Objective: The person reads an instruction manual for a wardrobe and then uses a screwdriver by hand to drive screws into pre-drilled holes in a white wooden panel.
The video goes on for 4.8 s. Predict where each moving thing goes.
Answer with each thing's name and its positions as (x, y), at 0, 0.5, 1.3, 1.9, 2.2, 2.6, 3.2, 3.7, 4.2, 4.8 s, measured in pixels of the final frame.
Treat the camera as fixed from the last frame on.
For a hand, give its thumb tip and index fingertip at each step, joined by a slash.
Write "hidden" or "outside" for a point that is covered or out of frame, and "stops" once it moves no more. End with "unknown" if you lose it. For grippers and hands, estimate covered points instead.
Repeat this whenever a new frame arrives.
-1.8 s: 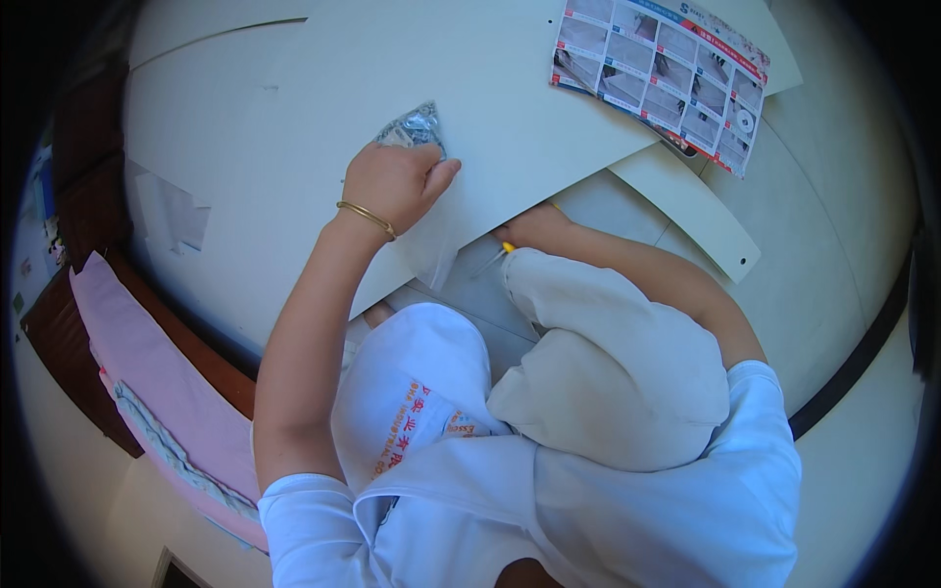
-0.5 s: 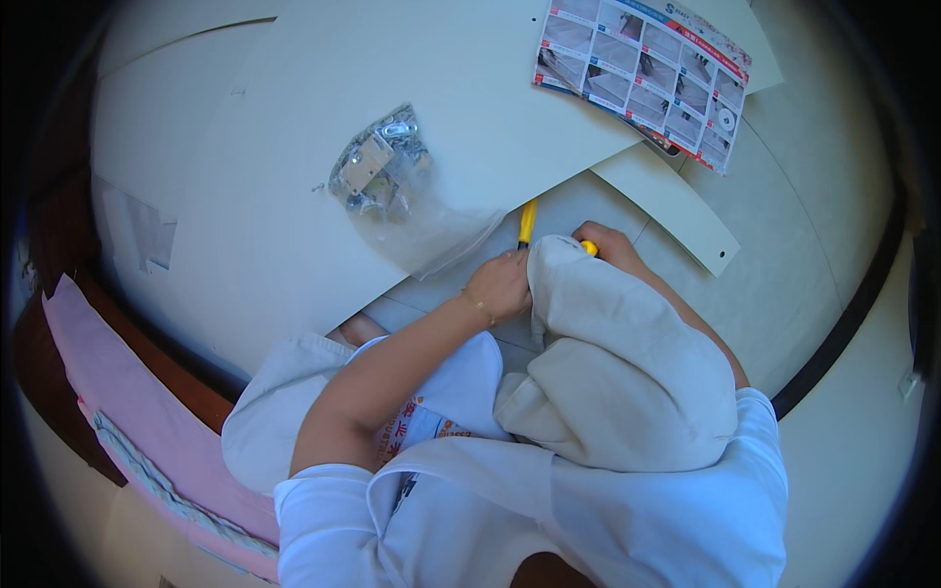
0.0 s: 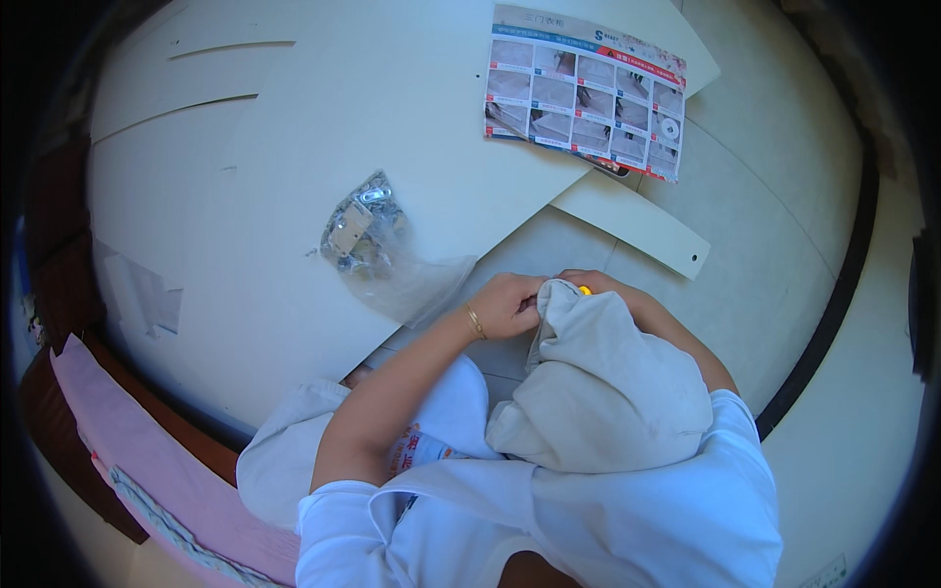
yellow and green screwdriver: (584, 291) (748, 204) (708, 104) (759, 95) (713, 106) (695, 106) (664, 171) (718, 132) (742, 121) (661, 104)
yellow utility knife: (665, 207) (758, 176) hidden hidden hidden hidden outside outside hidden hidden
printed instruction sheet: (587, 94) (587, 94) (587, 94) (587, 94) (587, 94) (589, 104) (607, 113) (687, 93) (688, 89) (700, 63)
large white wooden panel: (394, 162) (394, 162) (394, 162) (429, 148) (438, 138) (450, 115) (439, 134) stops
phone with white strap: (613, 169) (613, 169) (613, 169) (613, 169) (613, 169) (613, 169) hidden hidden (703, 159) (726, 124)
metal screw: hidden hidden hidden hidden hidden hidden hidden (598, 195) (452, 134) hidden
left hand: (538, 311)/(544, 304) (504, 289)/(499, 277) (426, 304)/(424, 305) (381, 307)/(382, 310) (400, 237)/(399, 232) (531, 149)/(531, 152) (614, 146)/(610, 146) (603, 200)/(599, 195) (451, 136)/(448, 136) (458, 122)/(453, 126)
right hand: (568, 314)/(551, 296) (734, 189)/(739, 184) (699, 83)/(693, 95) (736, 87)/(738, 95) (698, 103)/(708, 108) (677, 105)/(680, 97) (647, 174)/(647, 177) (702, 119)/(699, 122) (728, 114)/(731, 117) (642, 102)/(636, 86)

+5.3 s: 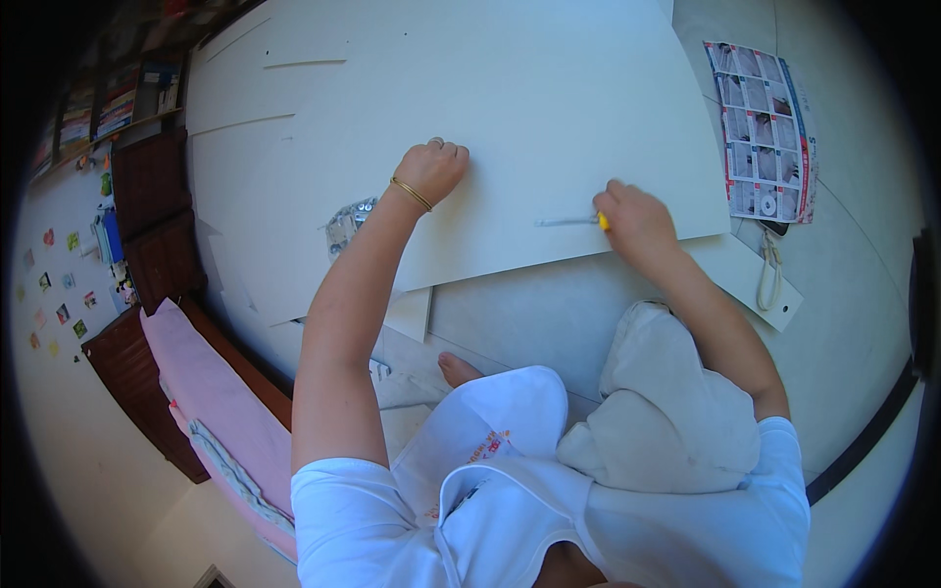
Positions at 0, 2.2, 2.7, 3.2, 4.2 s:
yellow and green screwdriver: (603, 220) hidden hidden hidden (777, 222)
large white wooden panel: (448, 154) (376, 13) (304, 47) (385, 11) (438, 173)
left hand: (455, 161)/(450, 162) (188, 220)/(197, 171) (133, 170)/(136, 124) (217, 253)/(213, 193) (496, 294)/(490, 275)

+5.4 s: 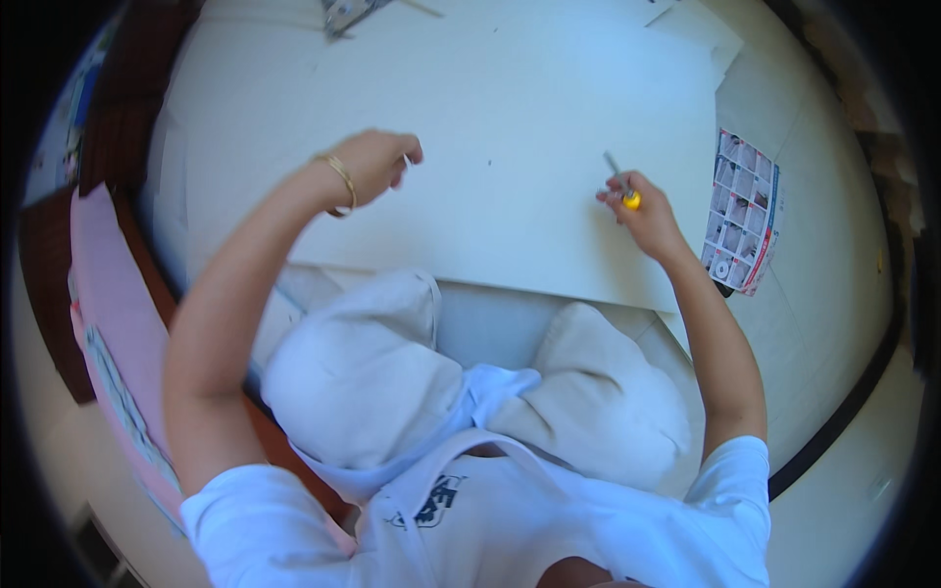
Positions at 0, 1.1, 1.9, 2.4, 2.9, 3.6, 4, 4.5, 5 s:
yellow and green screwdriver: (631, 200) (608, 149) (518, 14) (506, 11) (480, 15) (496, 2) (477, 1) (519, 3) (497, 5)
metal screw: (407, 160) (514, 37) (522, 41) (502, 34) (498, 39) (503, 35) (500, 36) (510, 34) (502, 32)
left hand: (402, 166)/(414, 158) (511, 40)/(513, 38) (519, 44)/(519, 41) (524, 44)/(525, 42) (520, 42)/(525, 40) (529, 44)/(529, 43) stops
right hand: (610, 194)/(613, 188) (590, 152)/(603, 143) (540, 13)/(534, 1) (523, 10)/(516, 1) (494, 5)/(498, 4) outside outside outside outside

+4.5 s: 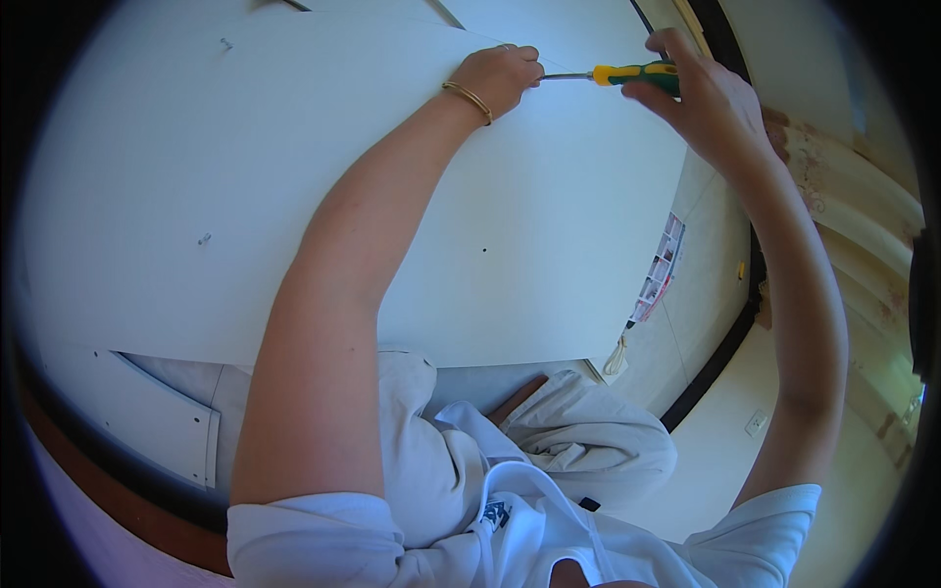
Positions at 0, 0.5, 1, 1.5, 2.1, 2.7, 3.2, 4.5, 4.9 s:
yellow and green screwdriver: (603, 75) (597, 76) (593, 74) (607, 86) (623, 102) (622, 100) (610, 86) (608, 87) (637, 41)
metal screw: (538, 78) (537, 76) (532, 77) (542, 78) (553, 79) (546, 79) (537, 69) (529, 66) (491, 145)
left hand: (533, 80)/(530, 78) (536, 79)/(532, 74) (540, 87)/(531, 74) (542, 83)/(532, 79) (553, 83)/(545, 79) (546, 87)/(553, 63) (531, 83)/(530, 42) (499, 48)/(517, 36) (490, 17)/(503, 0)
right hand: (640, 84)/(658, 53) (633, 94)/(642, 58) (634, 90)/(639, 66) (653, 110)/(648, 95) (647, 123)/(657, 95) (639, 112)/(644, 102) (658, 112)/(646, 96) (639, 110)/(634, 97) (652, 48)/(659, 48)

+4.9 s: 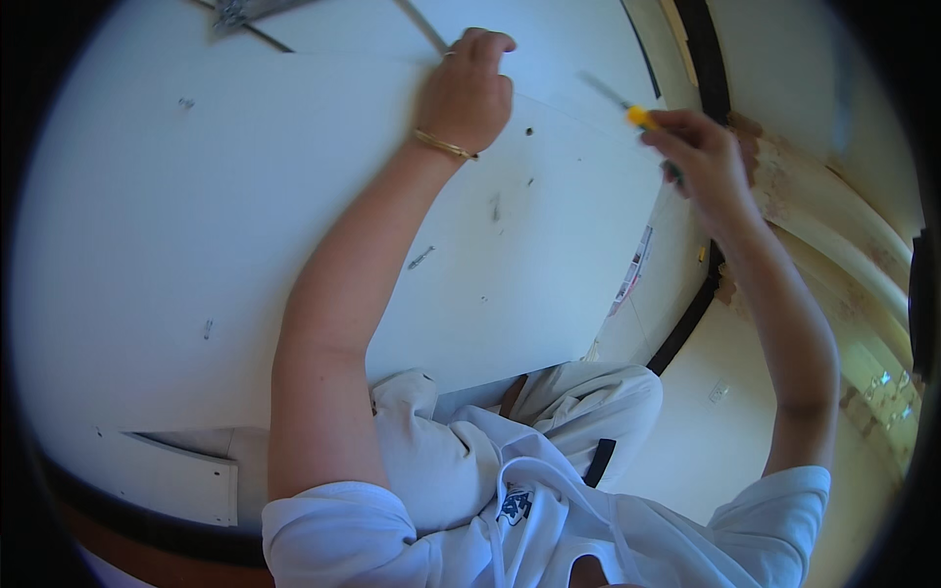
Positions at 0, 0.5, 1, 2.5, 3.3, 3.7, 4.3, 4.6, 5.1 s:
yellow and green screwdriver: (637, 116) (583, 267) (466, 219) (498, 145) (506, 121) (516, 275) (545, 203) (545, 203) (540, 178)
metal screw: (496, 207) (496, 207) (496, 207) (496, 207) (433, 190) (492, 130) (517, 106) (527, 97) (520, 98)
left hand: (491, 69)/(506, 51) (441, 79)/(447, 69) (260, 334)/(224, 339) (357, 276)/(357, 255) (382, 182)/(377, 179) (458, 120)/(458, 109) (481, 82)/(482, 79) (492, 83)/(491, 82) (490, 86)/(495, 83)
right hand: (652, 131)/(654, 120) (548, 265)/(561, 266) (461, 222)/(449, 189) (496, 152)/(504, 122) (500, 143)/(496, 108) (511, 273)/(497, 261) (530, 206)/(525, 197) (531, 206)/(528, 196) (538, 195)/(536, 183)

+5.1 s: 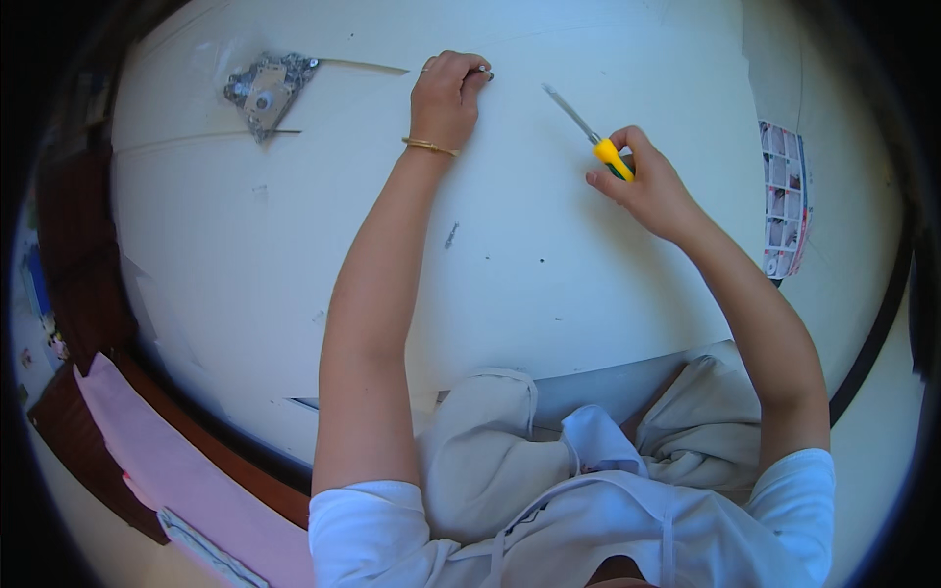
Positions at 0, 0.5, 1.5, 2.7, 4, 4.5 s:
yellow and green screwdriver: (607, 151) (512, 52) (487, 71) (456, 69) (479, 49) (472, 47)
metal screw: (485, 72) (494, 61) (480, 75) (483, 75) (455, 96) (480, 78)
left hand: (484, 73)/(484, 69) (491, 69)/(492, 70) (496, 66)/(499, 67) (508, 64)/(508, 59) (462, 64)/(466, 34) (503, 67)/(503, 62)
right hand: (608, 176)/(609, 160) (567, 58)/(548, 42) (526, 67)/(512, 62) (463, 45)/(425, 8) (498, 15)/outside (497, 17)/outside

